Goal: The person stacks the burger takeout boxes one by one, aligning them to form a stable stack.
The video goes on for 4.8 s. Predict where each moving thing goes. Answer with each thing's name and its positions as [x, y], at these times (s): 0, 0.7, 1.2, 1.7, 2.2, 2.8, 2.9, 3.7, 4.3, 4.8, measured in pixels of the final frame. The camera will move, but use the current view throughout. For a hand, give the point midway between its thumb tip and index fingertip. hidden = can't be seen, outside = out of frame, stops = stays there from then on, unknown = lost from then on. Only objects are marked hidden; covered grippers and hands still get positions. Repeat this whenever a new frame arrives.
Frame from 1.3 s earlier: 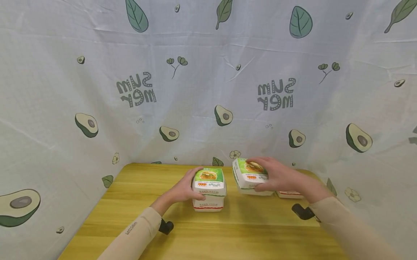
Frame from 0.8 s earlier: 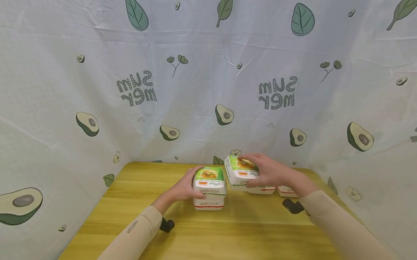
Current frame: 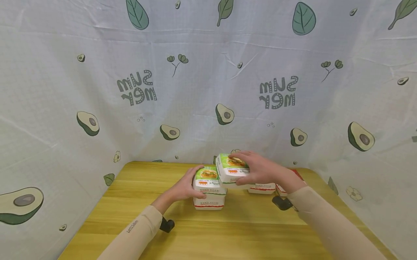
green and white burger box: [233, 169] [226, 169] [223, 170] [219, 169] [216, 167] [212, 166] stops
right hand: [240, 171] [233, 171] [231, 174] [226, 172] [223, 170] [218, 169] [218, 169] [216, 168] [216, 168] [220, 172]

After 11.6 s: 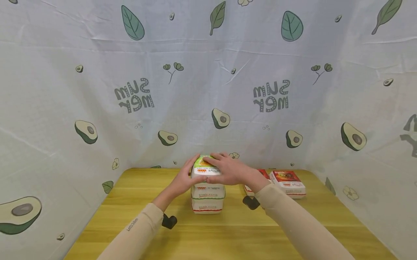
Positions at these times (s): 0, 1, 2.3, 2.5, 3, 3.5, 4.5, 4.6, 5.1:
right hand: [211, 170] [222, 164] [259, 161] [266, 163] [278, 170] [285, 178] [289, 183] [289, 184] [291, 186]

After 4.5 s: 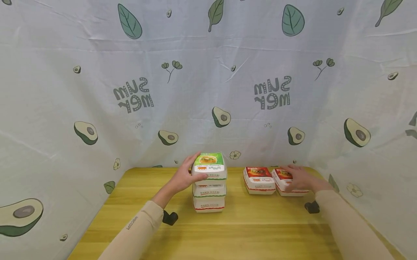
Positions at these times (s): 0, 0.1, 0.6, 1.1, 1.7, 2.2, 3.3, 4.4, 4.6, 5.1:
red and white burger box: [290, 181] [289, 181] [291, 183] [292, 186] [294, 188] [294, 188] [298, 186] [285, 169] [281, 167] [273, 163]
right hand: [292, 182] [291, 182] [294, 184] [295, 188] [297, 190] [298, 190] [303, 186] [290, 173] [288, 171] [282, 165]

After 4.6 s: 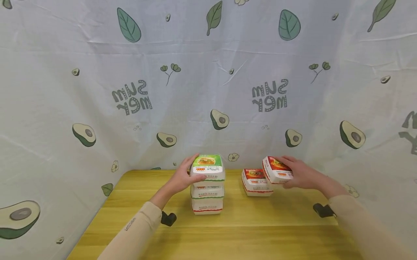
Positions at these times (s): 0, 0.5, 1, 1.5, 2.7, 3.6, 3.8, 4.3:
red and white burger box: [279, 170] [270, 166] [260, 163] [251, 160] [237, 152] [225, 150] [222, 150] [218, 151]
right hand: [286, 174] [280, 169] [270, 165] [260, 162] [244, 154] [232, 152] [229, 152] [226, 152]

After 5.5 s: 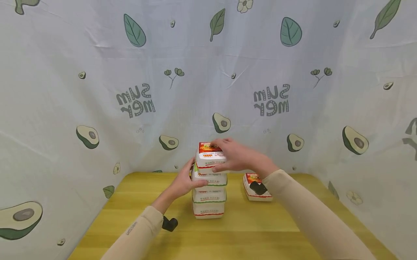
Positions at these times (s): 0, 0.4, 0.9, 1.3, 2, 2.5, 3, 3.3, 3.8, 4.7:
left hand: [212, 169] [213, 170] [212, 172] [213, 171] [212, 171] [206, 161] [207, 153] stops
right hand: [218, 158] [218, 158] [214, 160] [215, 159] [216, 159] [216, 159] [216, 159] [215, 159] [214, 157] [245, 145]

